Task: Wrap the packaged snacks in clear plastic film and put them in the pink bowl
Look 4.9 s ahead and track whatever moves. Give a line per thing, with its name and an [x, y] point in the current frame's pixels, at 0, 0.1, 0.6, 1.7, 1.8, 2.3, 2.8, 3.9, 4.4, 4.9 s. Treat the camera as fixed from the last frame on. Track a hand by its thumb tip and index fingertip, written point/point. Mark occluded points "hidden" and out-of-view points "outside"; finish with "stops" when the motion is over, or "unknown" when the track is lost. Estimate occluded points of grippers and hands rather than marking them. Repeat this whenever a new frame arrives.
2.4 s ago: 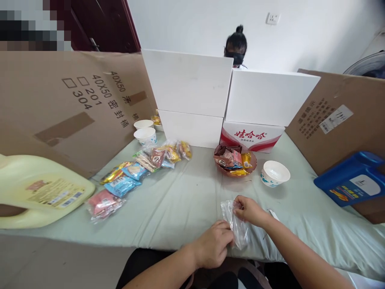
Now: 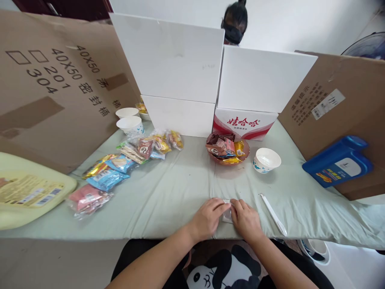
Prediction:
clear plastic film: [227, 211] [228, 210] [223, 215] hidden hidden [267, 160] stops
red and yellow snack packets: [176, 140] [176, 140] [176, 140] [176, 140] [176, 140] [176, 140] [173, 139] [220, 192] [219, 194] [218, 195]
clear plastic film: [176, 138] [176, 138] [176, 138] [176, 138] [176, 138] [176, 138] [173, 137] [221, 191] [220, 195] [219, 195]
white utility knife: [274, 214] [274, 214] [274, 214] [274, 214] [274, 214] [274, 214] [274, 214] [274, 214] [266, 206] [238, 203]
left hand: [220, 215]/[232, 207] [223, 217]/[230, 214] [218, 212]/[221, 211] [213, 210]/[217, 206] [215, 211]/[218, 205] [217, 208]/[217, 203] [198, 190]/[201, 189] [214, 198]/[220, 191] [216, 201]/[225, 198] [211, 197]/[214, 190]
right hand: [232, 206]/[229, 203] [232, 206]/[230, 201] [220, 227]/[221, 201] unknown

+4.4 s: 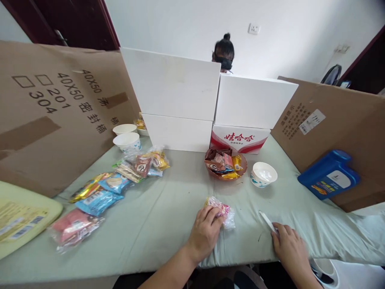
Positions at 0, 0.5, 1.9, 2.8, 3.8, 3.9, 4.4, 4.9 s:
red and yellow snack packets: [221, 213] [220, 214] [220, 215] [213, 221] [233, 164] [235, 160] [231, 161] [231, 161]
clear plastic film: [223, 214] [222, 214] [216, 204] [211, 225] [236, 226] [234, 227] [224, 236] [226, 224]
white utility knife: [269, 224] [242, 223] [284, 226] stops
left hand: [219, 221]/[228, 218] [213, 217]/[216, 208] [208, 213]/[212, 214] [205, 215]/[206, 213] [215, 237]/[220, 230] [220, 240]/[224, 228] [214, 222]/[217, 216] [209, 215]/[206, 199]
right hand: [273, 229]/[271, 224] [246, 226]/[238, 219] [231, 207]/[224, 204] [213, 232]/[214, 199] unknown

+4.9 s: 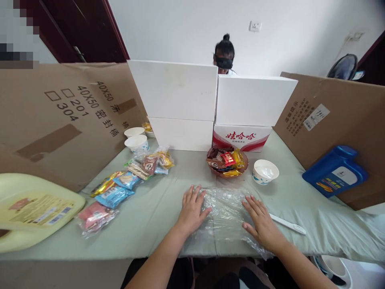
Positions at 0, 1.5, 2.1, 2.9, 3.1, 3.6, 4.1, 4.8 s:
clear plastic film: [227, 218] [219, 225] [218, 227] [214, 228] [216, 229] [220, 223] [215, 218] [217, 216]
left hand: [210, 210]/[208, 195] [187, 219]/[185, 216] [212, 228]/[215, 214] [189, 233]/[190, 209] [187, 258]/[197, 233] [186, 221]/[187, 225] [184, 208]/[186, 206] [204, 235]/[204, 211]
right hand: [243, 225]/[242, 203] [245, 213]/[245, 205] [239, 211]/[237, 205] [239, 235]/[241, 209] [249, 257]/[240, 233] [254, 228]/[250, 228] [242, 213]/[240, 210] [230, 240]/[232, 212]

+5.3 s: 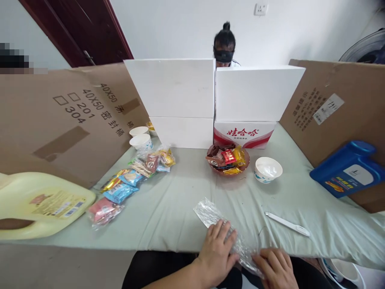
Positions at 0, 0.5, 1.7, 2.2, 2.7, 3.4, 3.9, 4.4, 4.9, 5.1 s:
clear plastic film: [232, 238] [239, 240] [232, 222] [233, 225] [232, 225] [228, 213] [229, 210] [223, 204] hidden hidden
left hand: [237, 256]/[237, 233] [230, 259]/[243, 250] [226, 216]/[231, 207] [228, 222]/[236, 214] [231, 227]/[236, 208] [220, 213]/[227, 213] [227, 219]/[231, 218] [217, 212]/[224, 208] [214, 206]/[218, 202] [217, 208]/[221, 207]

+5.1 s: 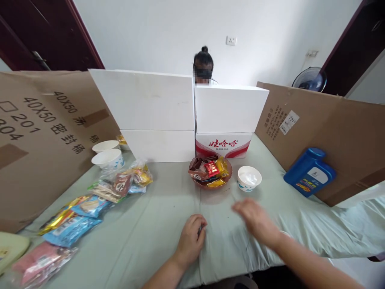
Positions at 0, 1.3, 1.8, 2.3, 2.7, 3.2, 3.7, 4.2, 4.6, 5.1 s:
white utility knife: [272, 232] [272, 232] [272, 232] [272, 232] [272, 232] [265, 228] [223, 225] [271, 230] [264, 230] [264, 230]
green-edged pack of biscuit sticks: [106, 192] hidden [95, 198] [186, 227] [213, 234] [211, 229] [211, 231] [207, 226] [209, 222] [212, 222]
clear plastic film: [105, 190] hidden [93, 195] [187, 224] [213, 233] [211, 228] [210, 229] [201, 224] [208, 222] [212, 244]
left hand: [203, 227]/[208, 226] [105, 179]/[96, 173] [84, 189]/[79, 186] [171, 222]/[169, 214] [202, 235]/[209, 227] [214, 237]/[218, 231] [205, 237]/[208, 234] [165, 211]/[167, 207] [191, 225]/[199, 221] [196, 242]/[200, 243]

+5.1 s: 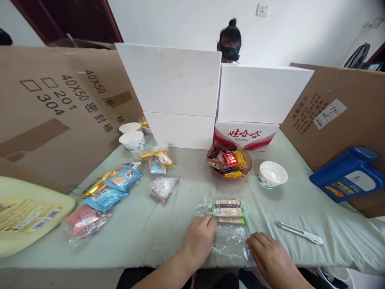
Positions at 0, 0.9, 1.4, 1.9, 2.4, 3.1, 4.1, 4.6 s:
green-edged pack of biscuit sticks: [228, 212] [228, 209] [242, 171] [231, 172] [236, 172] stops
clear plastic film: [227, 233] [228, 225] [232, 224] [228, 220] [229, 227] [231, 227] [236, 218] [235, 215]
left hand: [212, 228]/[216, 230] [216, 235]/[218, 200] [217, 242]/[218, 206] [217, 230]/[220, 214] [206, 265]/[209, 236] [203, 222]/[201, 227] [223, 230]/[228, 210] [223, 228]/[223, 203]
right hand: [251, 247]/[247, 252] [238, 221]/[230, 207] [245, 177]/[242, 168] [246, 181]/[236, 169] [264, 270]/[248, 245] [264, 237]/[260, 239] [259, 206]/[257, 200] [252, 203]/[252, 197]

